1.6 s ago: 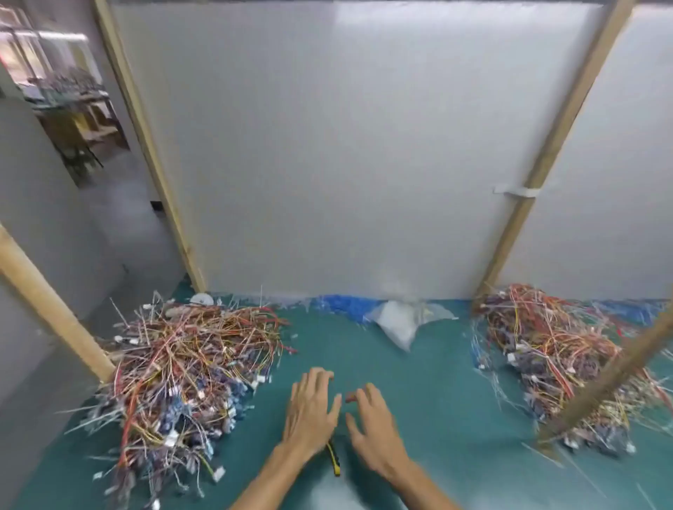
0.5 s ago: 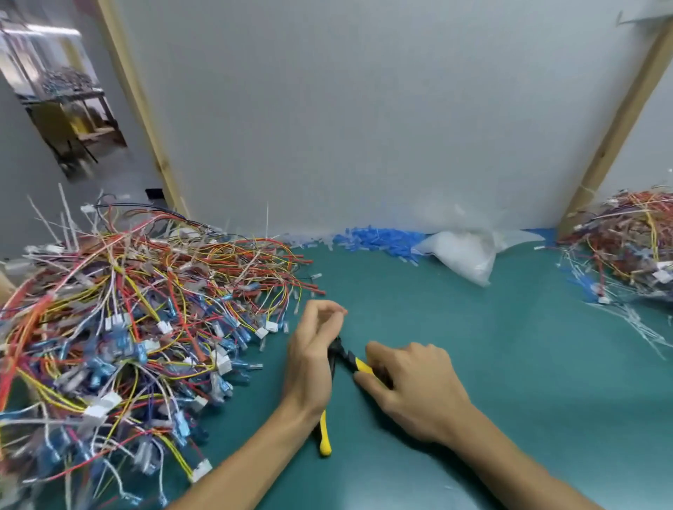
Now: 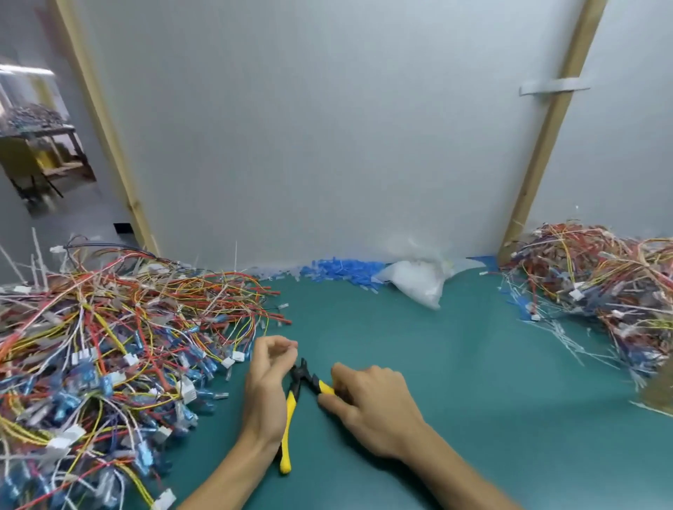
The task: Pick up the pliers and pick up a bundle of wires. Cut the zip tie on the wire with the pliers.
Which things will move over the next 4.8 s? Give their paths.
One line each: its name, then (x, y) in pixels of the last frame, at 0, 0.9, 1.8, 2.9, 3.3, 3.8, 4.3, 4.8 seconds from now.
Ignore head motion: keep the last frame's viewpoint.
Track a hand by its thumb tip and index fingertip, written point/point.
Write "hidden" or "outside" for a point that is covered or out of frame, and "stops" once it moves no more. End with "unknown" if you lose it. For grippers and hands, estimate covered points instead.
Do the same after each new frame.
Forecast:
yellow-handled cutting pliers: (305, 391) (335, 369) (357, 359) (426, 331) (388, 337) (377, 340) (355, 371) (372, 347)
zip-tied bundle of colored wires: hidden hidden (96, 284) (362, 389) (351, 386) (309, 387) (302, 397) (293, 395)
left hand: (296, 352)/(299, 347) (321, 353)/(299, 313) (92, 263)/(90, 265) (383, 372)/(383, 352) (351, 362)/(341, 352) (304, 359)/(323, 345) (310, 343)/(308, 351) (294, 337)/(303, 340)
right hand: (319, 393)/(349, 390) (339, 352)/(326, 385) (351, 339)/(343, 362) (386, 337)/(407, 329) (356, 357)/(375, 341) (362, 353)/(361, 336) (346, 388)/(350, 369) (357, 362)/(363, 351)

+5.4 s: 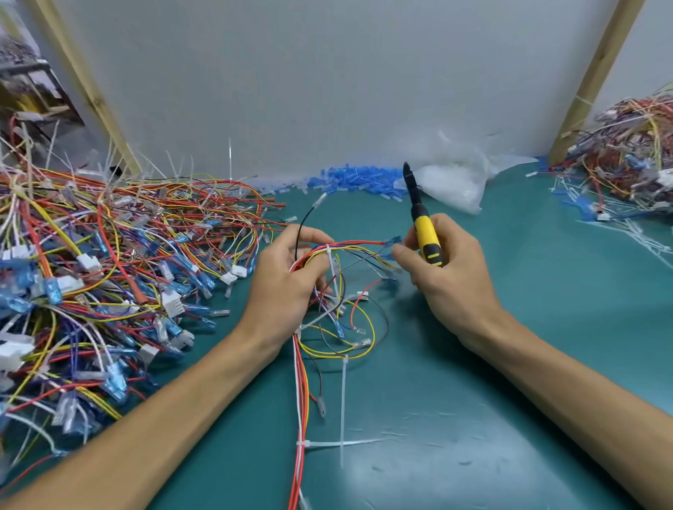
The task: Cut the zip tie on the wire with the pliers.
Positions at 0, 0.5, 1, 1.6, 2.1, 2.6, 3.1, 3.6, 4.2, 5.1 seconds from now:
yellow-handled cutting pliers: (424, 223) (418, 224) (394, 246) (380, 255) (388, 260) (387, 265) (383, 259) (383, 264) (411, 233) (404, 246)
zip-tied bundle of colored wires: (313, 315) (316, 315) (310, 323) (310, 329) (314, 330) (314, 332) (313, 334) (315, 335) (309, 313) (304, 306)
left hand: (326, 257)/(328, 243) (354, 264)/(333, 252) (338, 248)/(329, 268) (334, 253)/(330, 267) (333, 264)/(333, 257) (335, 254)/(336, 249) (334, 251)/(332, 257) (329, 257)/(328, 266) (322, 235)/(331, 249) (319, 232)/(340, 226)
right hand: (396, 244)/(413, 250) (390, 249)/(399, 238) (378, 291)/(381, 270) (376, 284)/(381, 265) (397, 278)/(380, 247) (394, 289)/(386, 263) (394, 296)/(398, 257) (385, 302)/(394, 275) (401, 267)/(415, 241) (411, 271)/(410, 248)

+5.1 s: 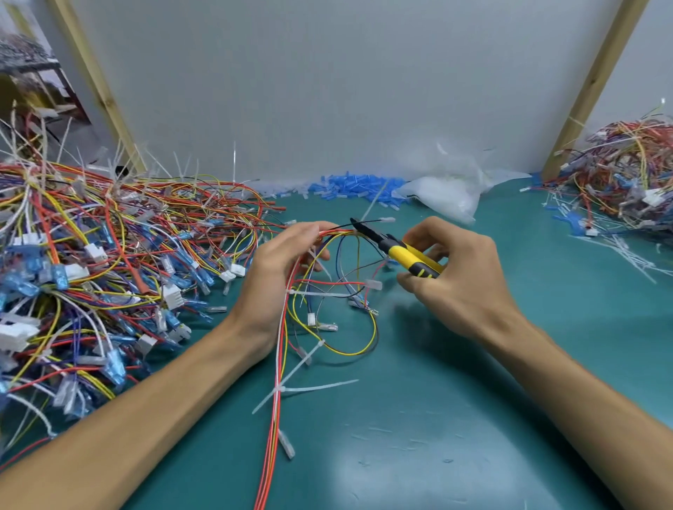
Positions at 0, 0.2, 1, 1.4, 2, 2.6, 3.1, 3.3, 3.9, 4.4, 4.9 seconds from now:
yellow-handled cutting pliers: (397, 251) (396, 254) (396, 240) (440, 242) (421, 267) (421, 272) (414, 280) (416, 281) (414, 284) stops
zip-tied bundle of colored wires: (300, 305) (303, 308) (310, 313) (312, 332) (319, 344) (317, 343) (317, 347) (318, 347) (321, 350) stops
left hand: (317, 234)/(337, 229) (311, 241)/(321, 238) (324, 250)/(335, 249) (338, 250)/(341, 261) (349, 260)/(357, 272) (345, 256)/(352, 269) (352, 270)/(356, 282) (353, 273)/(355, 286) (360, 288)/(356, 289) (369, 284)/(360, 283) (368, 288)/(371, 285)
right hand: (403, 275)/(404, 253) (401, 279)/(401, 254) (389, 275)/(397, 247) (429, 267)/(429, 232) (420, 293)/(416, 256) (422, 299)/(414, 265) (414, 302)/(404, 272) (416, 300)/(413, 273) (423, 299)/(419, 289) (436, 317)/(434, 302) (410, 295)/(414, 295)

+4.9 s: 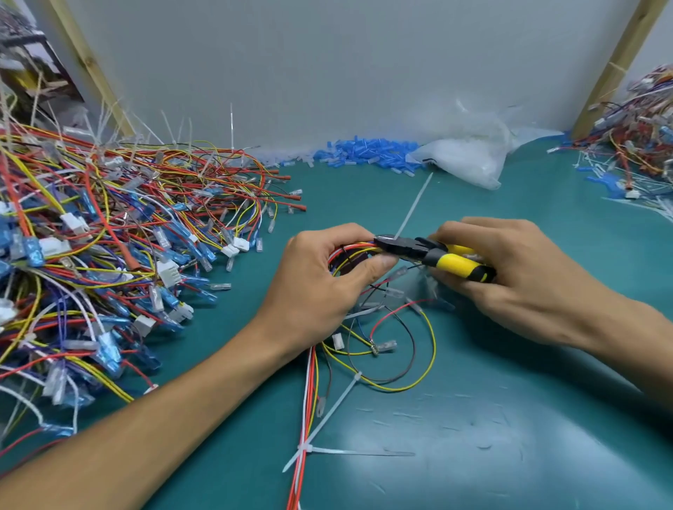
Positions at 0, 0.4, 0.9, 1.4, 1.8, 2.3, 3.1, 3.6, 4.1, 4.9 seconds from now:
yellow-handled cutting pliers: (437, 256) (432, 254) (436, 255) (442, 260) (442, 252) (444, 253) (441, 262) (441, 263) (454, 239) (467, 224)
zip-tied bundle of colored wires: (336, 334) (336, 335) (339, 336) (337, 335) (334, 331) (339, 336) (340, 337) (339, 337) (337, 314) (336, 299)
left hand: (387, 260)/(390, 256) (381, 252)/(382, 253) (386, 256)/(387, 255) (382, 256)/(385, 270) (362, 236)/(381, 256) (366, 233)/(383, 255) (372, 236)/(385, 260) (375, 238)/(389, 261) (371, 242)/(348, 247) (350, 236)/(364, 239)
right hand: (435, 266)/(439, 266) (429, 269)/(435, 255) (439, 263)/(438, 251) (438, 277)/(467, 271) (441, 275)/(449, 245) (447, 266)/(446, 244) (425, 282)/(472, 281) (426, 282)/(476, 286) (440, 267)/(479, 273) (446, 242)/(491, 250)

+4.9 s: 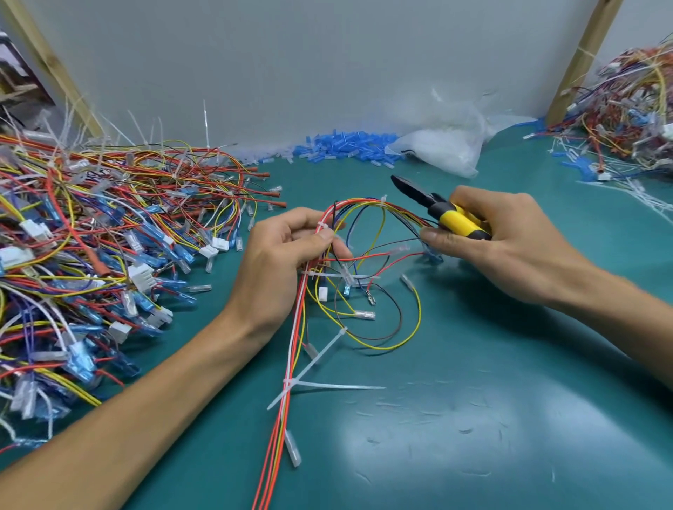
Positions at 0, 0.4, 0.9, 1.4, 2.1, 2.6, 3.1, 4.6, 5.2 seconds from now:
yellow-handled cutting pliers: (444, 212) (442, 217) (437, 225) (434, 234) (415, 271) (431, 215) (419, 234) (422, 235) (409, 247)
zip-tied bundle of colored wires: (318, 294) (315, 289) (311, 289) (306, 301) (298, 311) (304, 312) (309, 317) (322, 323) (318, 329)
left hand: (328, 231)/(343, 233) (328, 216)/(346, 208) (326, 214)/(335, 189) (326, 216)/(329, 209) (315, 220)/(322, 210) (332, 219)/(322, 202) (346, 229)/(343, 221) (345, 221)/(362, 246) (330, 212)/(343, 247)
right hand: (423, 232)/(468, 237) (423, 241)/(465, 243) (423, 249)/(461, 248) (424, 255)/(455, 255) (411, 285)/(443, 276) (410, 239)/(432, 215) (403, 257)/(413, 237) (408, 255)/(425, 233) (397, 267)/(423, 251)

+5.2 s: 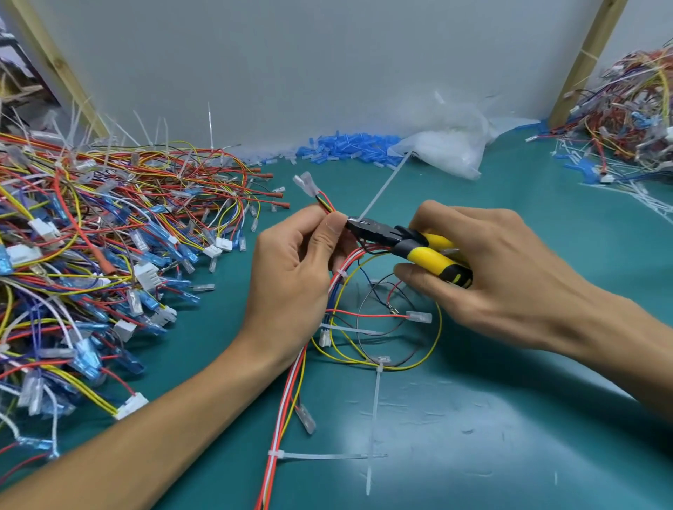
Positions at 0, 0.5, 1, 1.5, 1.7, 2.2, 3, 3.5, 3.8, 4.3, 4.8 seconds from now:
yellow-handled cutting pliers: (412, 247) (416, 245) (418, 246) (424, 245) (430, 249) (429, 249) (427, 262) (426, 263) (426, 263) (429, 265) (426, 255)
zip-tied bundle of colored wires: (321, 328) (318, 324) (321, 323) (326, 330) (325, 335) (327, 336) stops
left hand: (334, 212)/(346, 247) (341, 220)/(325, 198) (355, 230)/(345, 238) (356, 214)/(332, 227) (360, 217)/(337, 222) (362, 217)/(331, 227) (369, 243)/(381, 205) (368, 242)/(374, 218) (369, 245)/(370, 220) (370, 245)/(368, 226) (368, 240)/(363, 218)
right hand: (400, 267)/(426, 251) (402, 270)/(431, 255) (407, 270)/(432, 251) (415, 272)/(424, 244) (418, 273)/(425, 246) (412, 270)/(428, 242) (418, 283)/(450, 290) (429, 278)/(451, 286) (430, 277)/(452, 284) (429, 281)/(457, 289) (423, 275)/(450, 280)

